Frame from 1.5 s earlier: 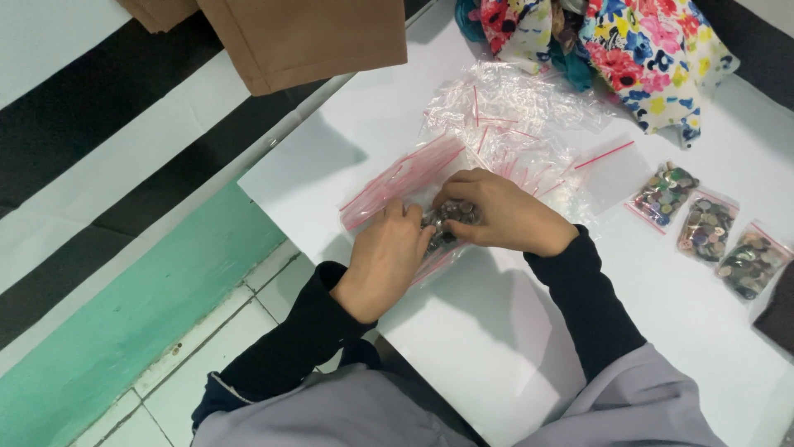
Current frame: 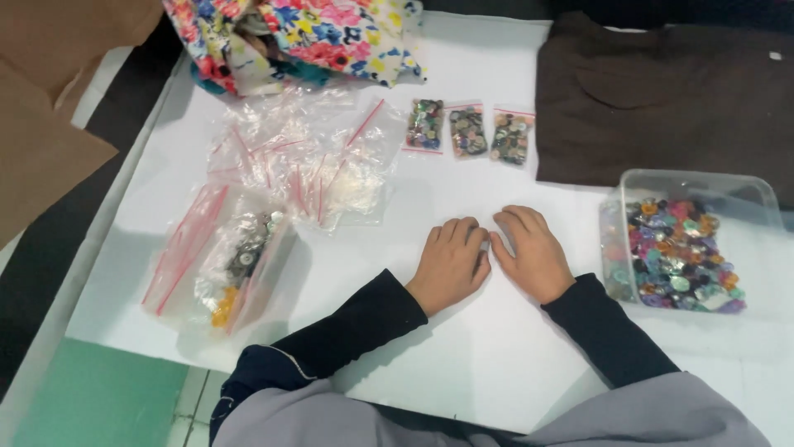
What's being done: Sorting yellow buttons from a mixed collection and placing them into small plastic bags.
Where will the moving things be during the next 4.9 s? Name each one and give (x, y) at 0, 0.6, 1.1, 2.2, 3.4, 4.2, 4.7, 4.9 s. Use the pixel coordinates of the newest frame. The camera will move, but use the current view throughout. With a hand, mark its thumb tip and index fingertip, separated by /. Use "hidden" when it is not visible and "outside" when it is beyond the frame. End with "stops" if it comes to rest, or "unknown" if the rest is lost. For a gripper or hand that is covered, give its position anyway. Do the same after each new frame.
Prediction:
left hand: (483, 254)/(483, 239) (655, 264)/(670, 231) (624, 275)/(654, 227) (658, 222)/(695, 203) (649, 230)/(657, 225) (649, 217)/(656, 218) (690, 221)/(688, 213) (698, 202)/(697, 203)
right hand: (491, 233)/(495, 219) (669, 244)/(678, 203) (647, 276)/(671, 223) (696, 238)/(693, 217) (703, 241)/(698, 222) (715, 234)/(699, 222) (724, 224)/(727, 213) (773, 214)/(768, 202)

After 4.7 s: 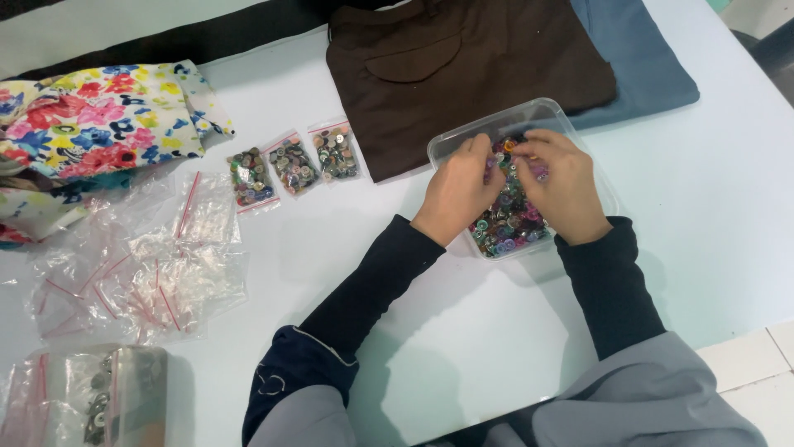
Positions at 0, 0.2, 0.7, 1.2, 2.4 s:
small purple button: hidden (523, 144) (441, 200) (378, 244) (385, 223)
left hand: (491, 170)/(486, 163) (474, 159)/(475, 159) (353, 228)/(352, 226) (362, 240)/(356, 234) (364, 235)/(359, 225)
right hand: (519, 160)/(516, 149) (532, 143)/(523, 134) (390, 275)/(376, 270) (378, 244)/(371, 238) (385, 229)/(381, 212)

